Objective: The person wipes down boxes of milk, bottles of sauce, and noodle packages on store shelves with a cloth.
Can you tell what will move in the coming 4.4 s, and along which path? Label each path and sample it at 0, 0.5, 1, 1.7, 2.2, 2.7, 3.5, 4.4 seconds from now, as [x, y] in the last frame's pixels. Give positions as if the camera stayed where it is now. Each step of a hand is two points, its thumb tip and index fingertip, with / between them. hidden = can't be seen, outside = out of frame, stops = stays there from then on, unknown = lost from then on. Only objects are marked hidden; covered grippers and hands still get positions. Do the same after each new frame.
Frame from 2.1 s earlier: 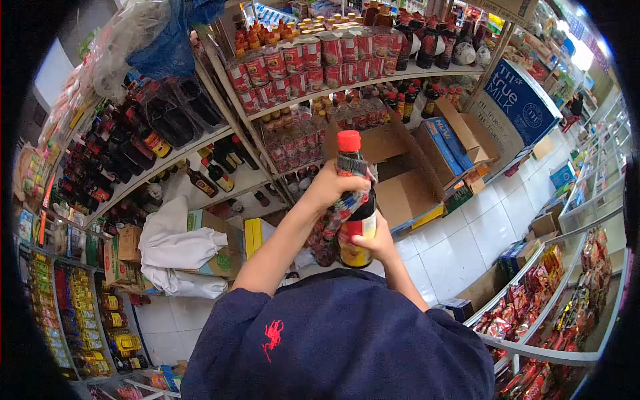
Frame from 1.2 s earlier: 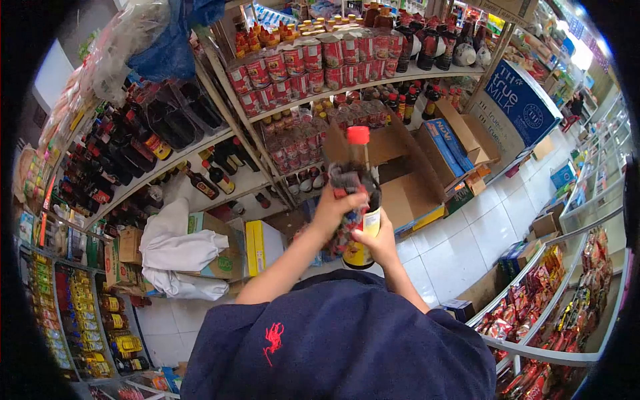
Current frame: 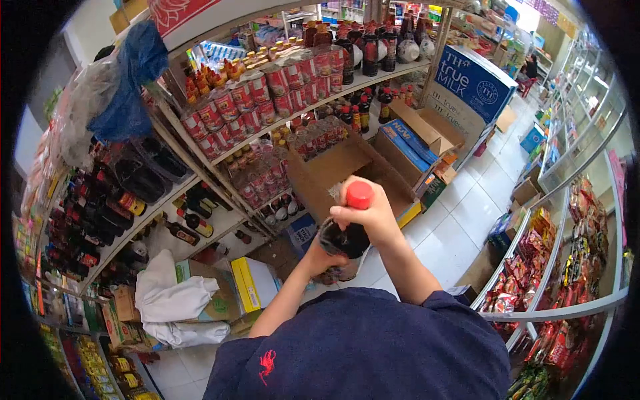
dark sauce bottle with red cap and yellow-red label: [349, 228] [360, 231] [356, 226] [356, 233] [358, 236] [368, 241] [360, 236] [374, 237]
multicolored checkered cloth: [330, 258] [311, 246] [338, 243] [333, 247] [335, 236] [322, 253] [308, 243] [327, 241]
left hand: [353, 257]/[343, 219] [336, 215]/[343, 206] [334, 212]/[339, 204] [331, 210]/[342, 212] [332, 213]/[346, 211] [308, 200]/[323, 203] [306, 205]/[311, 209] [321, 197]/[341, 204]
right hand: [333, 211]/[347, 206] [352, 220]/[361, 218] [361, 219]/[366, 216] [372, 229]/[375, 222] [388, 254]/[388, 233] [451, 282]/[435, 252] [430, 248]/[424, 232] [390, 274]/[397, 262]

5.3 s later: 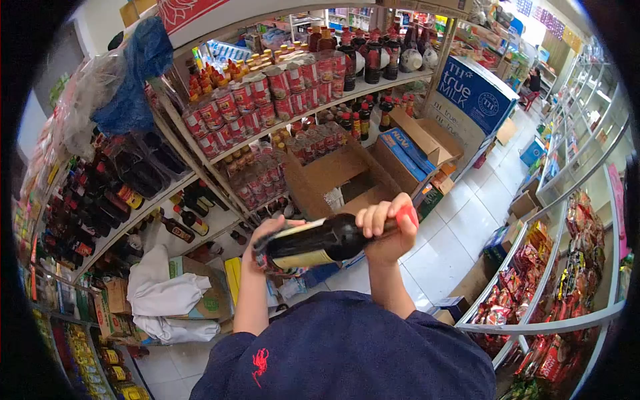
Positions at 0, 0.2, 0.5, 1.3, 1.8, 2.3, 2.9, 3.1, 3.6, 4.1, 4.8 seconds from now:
dark sauce bottle with red cap and yellow-red label: [330, 239] [319, 250] [315, 258] [213, 272] [182, 272] [192, 231] [204, 216] [201, 215] [202, 210] stops
multicolored checkered cloth: [264, 252] [271, 259] [287, 261] [251, 295] [243, 308] [235, 305] [210, 338] [204, 336] [205, 334] [184, 310] [328, 258]
left hand: [280, 213]/[302, 223] [317, 219]/[326, 231] [320, 221]/[322, 225] [246, 264]/[255, 261] [234, 282]/[239, 279] [225, 298]/[231, 299] [205, 330]/[209, 333] [196, 328]/[205, 330] [198, 330]/[206, 330] [178, 302]/[183, 304] outside
right hand: [407, 215]/[393, 213] [358, 246]/[353, 237] [319, 261]/[328, 256] [204, 280]/[207, 269] [170, 270]/[167, 263] [184, 226]/[183, 221] [195, 210]/[196, 207] [193, 207]/[194, 204] [193, 202]/[196, 197] [208, 256]/[206, 249] [353, 262]/[348, 250]

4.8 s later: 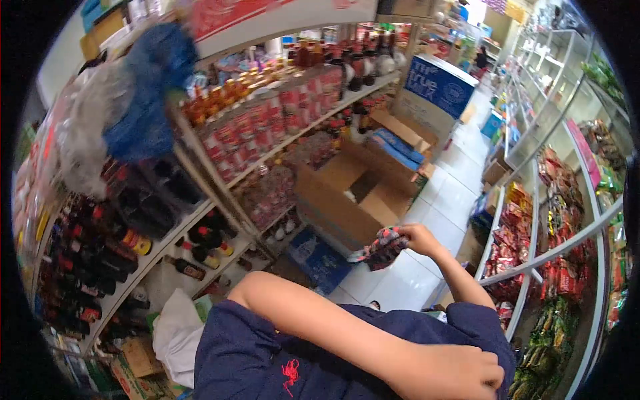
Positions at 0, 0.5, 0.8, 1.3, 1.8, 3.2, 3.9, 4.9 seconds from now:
multicolored checkered cloth: [381, 247] [474, 222] [488, 220] [471, 173] [468, 149] [450, 101] [451, 90] [444, 96]
left hand: outside/[487, 396] [546, 290]/[547, 291] [487, 230]/[489, 207] [472, 172]/[468, 165] [468, 142]/[466, 139] [447, 97]/[443, 98] [455, 90]/[451, 90] [447, 97]/[445, 98]
right hand: [403, 243]/[396, 234] [480, 220]/[478, 217] [492, 213]/[490, 210] [513, 136]/[505, 127] [537, 118]/[532, 120] [468, 78]/[467, 77] [468, 78]/[468, 78] [494, 115]/[493, 118]

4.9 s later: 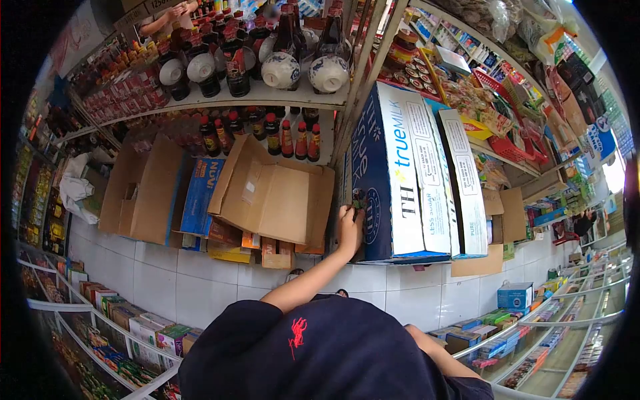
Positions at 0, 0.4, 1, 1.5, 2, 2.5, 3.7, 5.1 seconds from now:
multicolored checkered cloth: [357, 204] [371, 186] [359, 196] [361, 114] [350, 231] [391, 246] [502, 219] [473, 183]
left hand: [361, 211]/[359, 209] [372, 194]/[367, 187] [364, 197]/[359, 187] [363, 120]/[358, 116] [354, 223]/[351, 216] [388, 250]/[381, 230] [472, 310]/[464, 308] [489, 236]/[488, 228]
right hand: [391, 346]/[386, 343] [404, 356]/[400, 357] [432, 233]/[431, 231] [433, 236]/[433, 235] [419, 321]/[414, 315] [473, 346]/[469, 343] [505, 220]/[513, 198] [471, 190]/[480, 170]

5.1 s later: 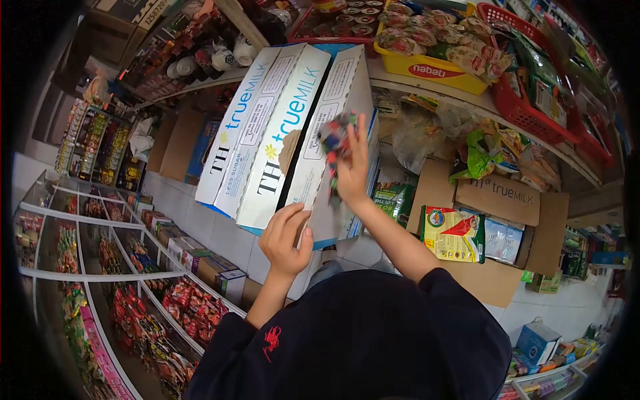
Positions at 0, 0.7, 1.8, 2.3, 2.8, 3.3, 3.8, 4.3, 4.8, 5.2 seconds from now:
multicolored checkered cloth: [338, 145] [369, 117] [262, 210] [315, 109] [321, 107] [258, 255] [185, 214] [199, 206] [230, 195] [267, 109]
left hand: [307, 227]/[306, 214] [304, 233]/[308, 222] [303, 224]/[291, 191] [245, 205]/[256, 181] unknown
right hand: [342, 156]/[353, 124] [369, 109]/[374, 102] [294, 213]/[270, 199] [320, 98]/[314, 89] [333, 107]/[328, 92] [269, 245]/[254, 227] [253, 213]/[262, 173] [247, 229]/[253, 168] [244, 233]/[248, 168] [246, 234]/[254, 163]

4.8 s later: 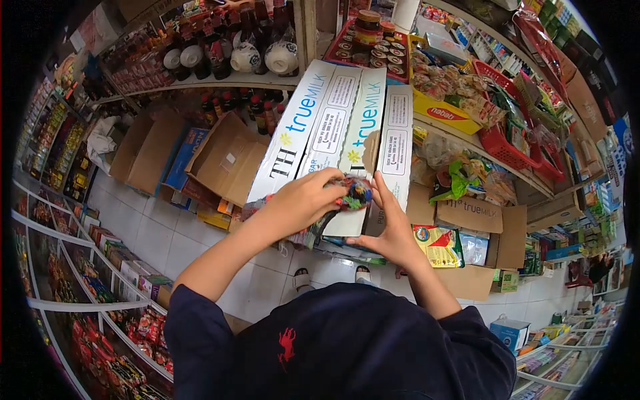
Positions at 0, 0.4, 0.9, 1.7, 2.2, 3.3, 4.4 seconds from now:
multicolored checkered cloth: [335, 200] [342, 120] [342, 99] [220, 333] [181, 397] [120, 317] [85, 308]
left hand: [337, 207]/[343, 192] [357, 110]/[361, 100] [360, 87]/[369, 82] [218, 335]/[204, 329] outside [131, 331]/[135, 337] [91, 295]/[89, 306]
right hand: [348, 242]/[379, 172] [350, 242]/[384, 168] [351, 242]/[379, 174] [233, 332]/[207, 313] [176, 392]/[165, 396] [112, 305]/[111, 313] [85, 306]/[83, 310]

